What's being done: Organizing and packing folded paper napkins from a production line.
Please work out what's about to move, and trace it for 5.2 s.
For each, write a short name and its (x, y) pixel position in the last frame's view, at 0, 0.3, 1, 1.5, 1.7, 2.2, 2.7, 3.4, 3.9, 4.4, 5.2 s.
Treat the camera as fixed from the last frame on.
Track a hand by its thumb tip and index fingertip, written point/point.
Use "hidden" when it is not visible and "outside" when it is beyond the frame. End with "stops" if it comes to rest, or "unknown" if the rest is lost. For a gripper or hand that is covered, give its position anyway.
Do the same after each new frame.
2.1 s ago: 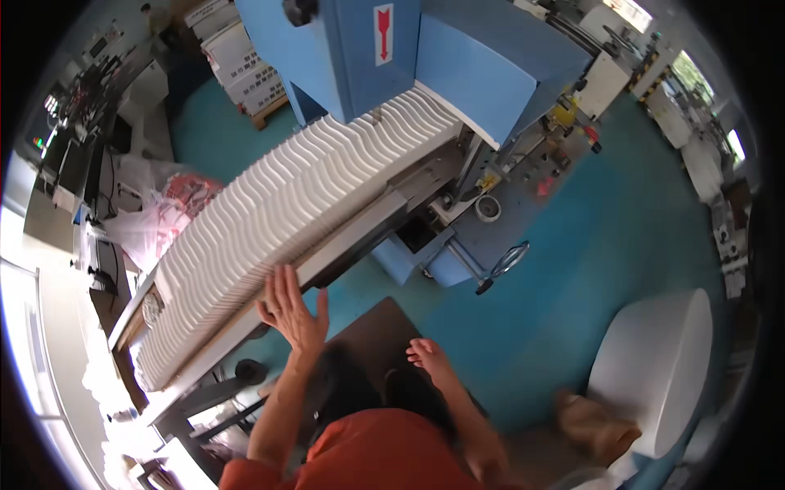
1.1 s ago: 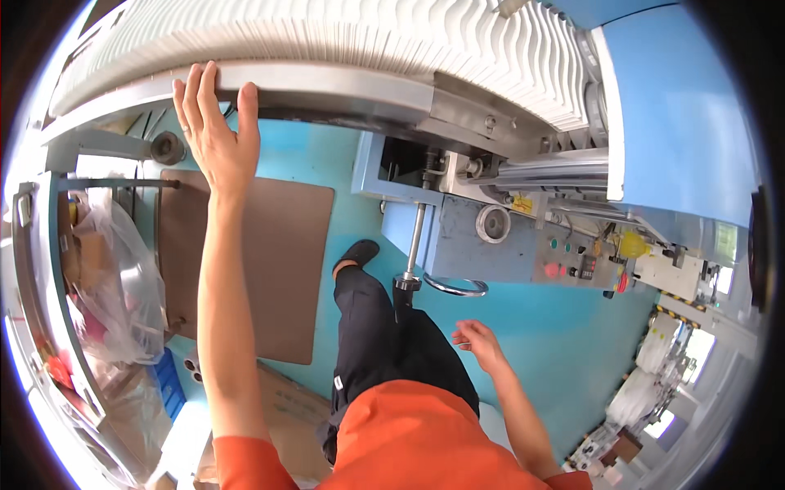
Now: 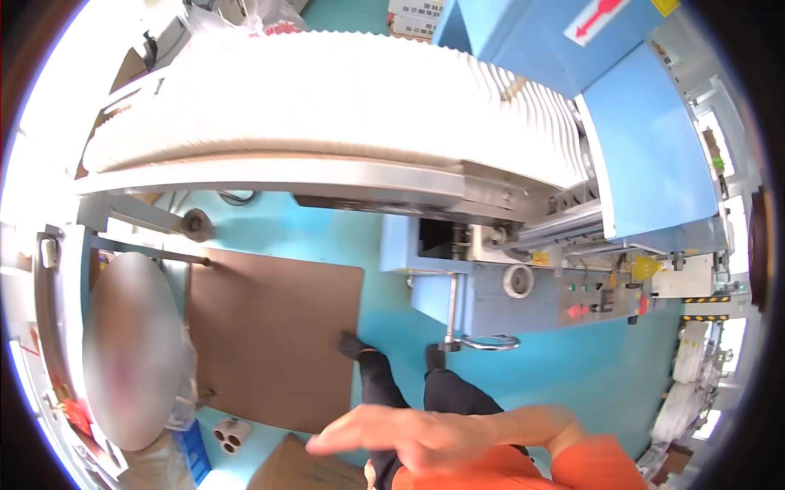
long bunch of folded white napkins: (141, 132) (141, 132) (141, 132) (132, 140) (135, 145) (135, 149) (133, 150) (99, 147) (57, 255) (75, 245) (73, 278)
left hand: (376, 447)/(370, 447) (312, 414)/(316, 416) (108, 192)/(96, 171) (106, 176)/(110, 154) (109, 155)/(120, 145) (107, 157)/(118, 143) (102, 163)/(113, 149) (89, 152)/(93, 154) (58, 278)/(66, 290) (67, 266)/(81, 277) (66, 301)/(72, 327)

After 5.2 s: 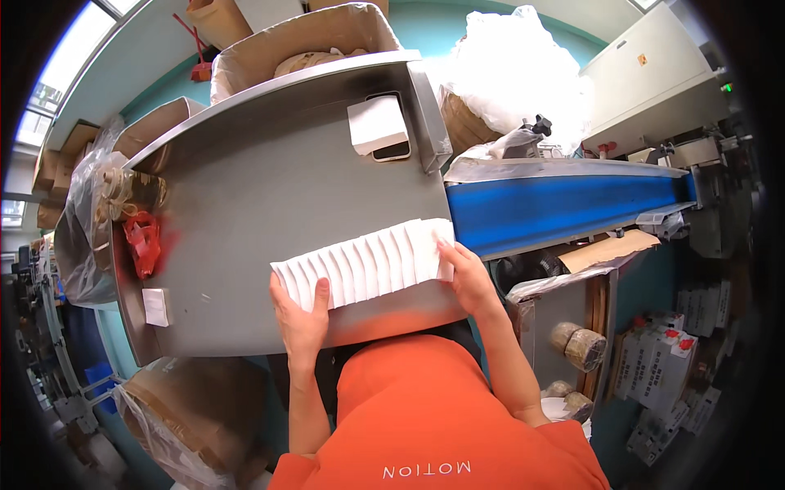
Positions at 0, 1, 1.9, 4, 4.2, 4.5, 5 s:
long bunch of folded white napkins: (364, 265) (367, 257) (371, 251) (346, 236) (339, 238) (328, 241) (351, 238)
small white napkin stack: hidden (454, 248) (556, 206) hidden hidden hidden hidden
loose wad of white napkins: hidden hidden hidden (496, 393) outside outside hidden
left hand: (324, 279)/(278, 271) (351, 269)/(285, 243) (373, 263)/(307, 231) (385, 238)/(337, 201) (374, 236)/(323, 204) (374, 237)/(321, 208) (363, 247)/(309, 221)
right hand: (438, 244)/(431, 246) (449, 252)/(441, 245) (435, 235)/(424, 236) (547, 164)/(565, 141) (342, 286)/(330, 224) (301, 399)/(272, 394) (378, 220)/(388, 219)

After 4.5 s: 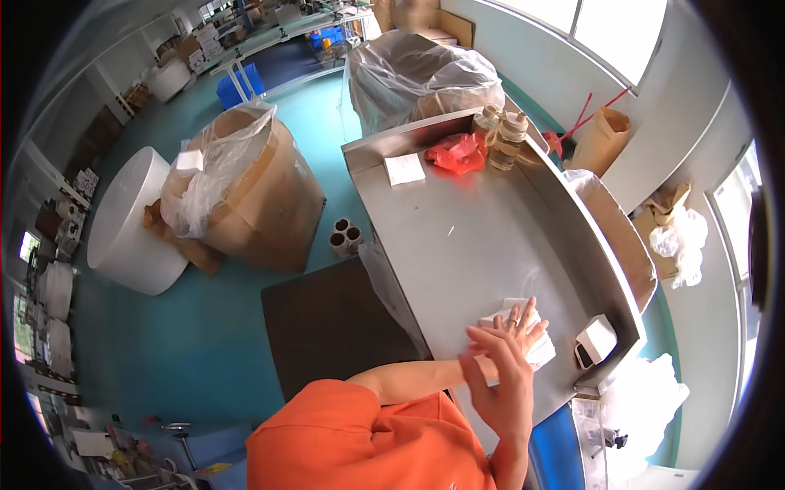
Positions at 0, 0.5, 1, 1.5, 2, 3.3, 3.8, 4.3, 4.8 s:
long bunch of folded white napkins: (518, 333) (529, 351) (527, 336) (516, 332) (530, 377) (533, 380) (535, 388) (528, 394) (526, 407)
thin bunch of white napkins: hidden hidden (533, 374) (604, 332) hidden hidden hidden hidden hidden
small white napkin stack: hidden hidden hidden hidden (588, 415) (655, 472) stops
small white napkin stack: hidden hidden hidden hidden hidden (588, 406) (660, 455) stops
small white napkin stack: hidden hidden hidden hidden hidden hidden (544, 420) (573, 459) (573, 459)
small white napkin stack: hidden hidden hidden hidden hidden hidden hidden (531, 418) (572, 465)
left hand: (528, 367)/(544, 322) (530, 363)/(541, 318) (523, 362)/(541, 315) (513, 352)/(529, 307) (526, 384)/(538, 336) (526, 401)/(539, 353) (527, 407)/(539, 368) (528, 411)/(539, 376) (529, 406)/(538, 393)
right hand: (470, 360)/(477, 336) (544, 366)/(536, 371) (531, 375)/(529, 366) (570, 357)/(558, 356) (527, 413)/(524, 406) (531, 420)/(528, 414) (539, 424)/(530, 419) (536, 422)/(530, 416) (528, 415)/(524, 409)

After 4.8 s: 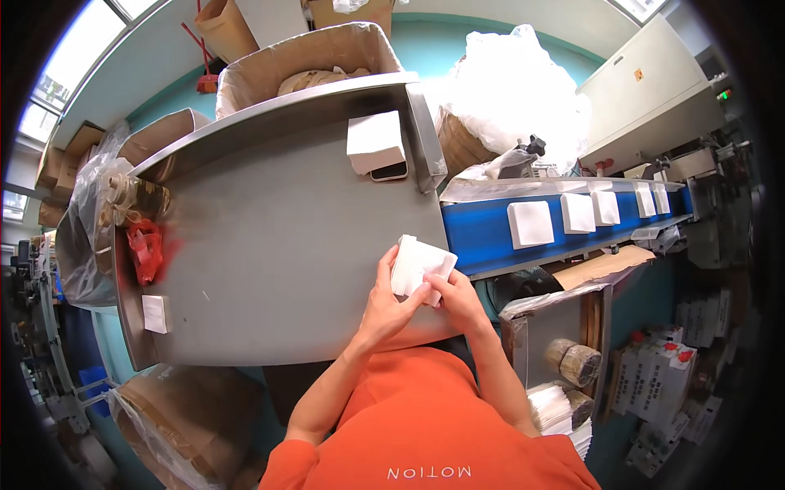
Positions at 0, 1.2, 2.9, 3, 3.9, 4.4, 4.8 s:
long bunch of folded white napkins: (421, 269) (362, 265) (332, 220) (332, 216) (312, 201) (328, 186) (398, 236)
few folded white napkins: hidden hidden (388, 133) (388, 133) (386, 138) (358, 151) hidden
left hand: (415, 277)/(408, 252) (349, 254)/(357, 231) (299, 243)/(318, 221) (297, 238)/(316, 214) (286, 217)/(302, 205) (300, 202)/(325, 175) (385, 258)/(370, 223)
right hand: (433, 268)/(426, 263) (390, 275)/(384, 267) (389, 153)/(395, 150) (389, 153)/(395, 151) (383, 159)/(391, 155) (369, 176)/(375, 173) (407, 269)/(426, 215)

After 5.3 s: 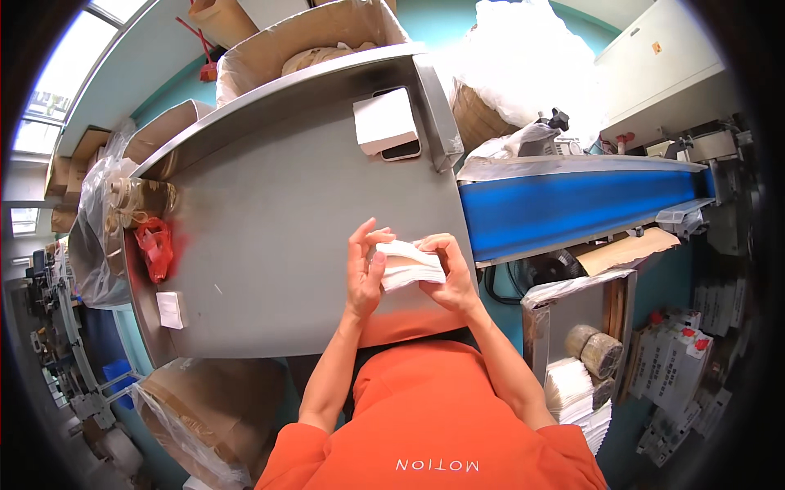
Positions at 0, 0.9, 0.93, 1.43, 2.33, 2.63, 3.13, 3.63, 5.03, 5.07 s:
long bunch of folded white napkins: (408, 265) (409, 281) (408, 280) (471, 267) (468, 285) (493, 221) (608, 260) (608, 260) hidden hidden
short bunch of folded white napkins: hidden hidden hidden (575, 384) (575, 384) (575, 384) (574, 399) (580, 414) stops
left hand: (389, 260)/(371, 221) (395, 307)/(365, 248) (397, 302)/(360, 248) (432, 257)/(427, 236) (442, 296)/(414, 231) (473, 213)/(469, 200) (571, 369)/(553, 366) (561, 410)/(560, 384) (553, 401)/(567, 373) (553, 399)/(566, 371)
right hand: (418, 277)/(424, 250) (401, 280)/(406, 260) (402, 280)/(407, 261) (456, 283)/(478, 257) (459, 285)/(464, 266) (471, 312)/(498, 287) (520, 435)/(526, 428) (529, 444)/(536, 442) (541, 425)/(562, 441) (543, 418)/(565, 438)

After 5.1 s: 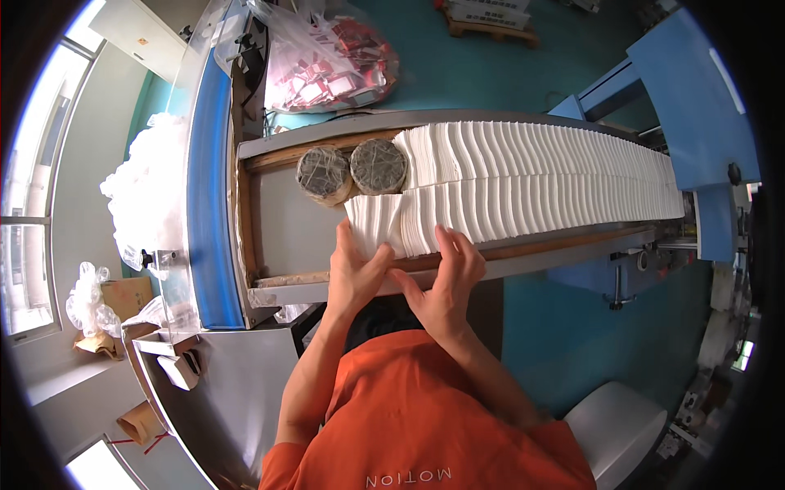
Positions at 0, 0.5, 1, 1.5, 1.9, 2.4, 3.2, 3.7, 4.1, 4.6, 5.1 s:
short bunch of folded white napkins: (389, 225) (387, 228) (393, 228) (405, 224) (265, 365) (228, 378) (228, 384) (219, 358) (228, 363) (228, 363) (221, 361)
small white napkin stack: hidden hidden hidden hidden hidden hidden (201, 269) (201, 269) (204, 133) (89, 236) (89, 236)
small white napkin stack: hidden hidden hidden hidden hidden hidden (238, 349) (186, 261) (186, 261) (188, 218) (188, 199)
left hand: (383, 246)/(357, 220) (336, 242)/(331, 218) (347, 244)/(337, 217) (358, 247)/(342, 213) (286, 359)/(258, 342) (244, 375)/(249, 377) (245, 362)/(238, 375) (241, 352)/(232, 355) (252, 362)/(245, 364) (251, 363)/(248, 364) (245, 349)/(239, 358)
right hand: (401, 267)/(441, 229) (427, 259)/(456, 234) (427, 257)/(469, 229) (427, 251)/(460, 227) (304, 355)/(262, 338) (230, 358)/(241, 339) (246, 340)/(251, 338) (226, 352)/(242, 340) (213, 131)/(215, 107) (201, 196)/(184, 187) (207, 244)/(205, 214)

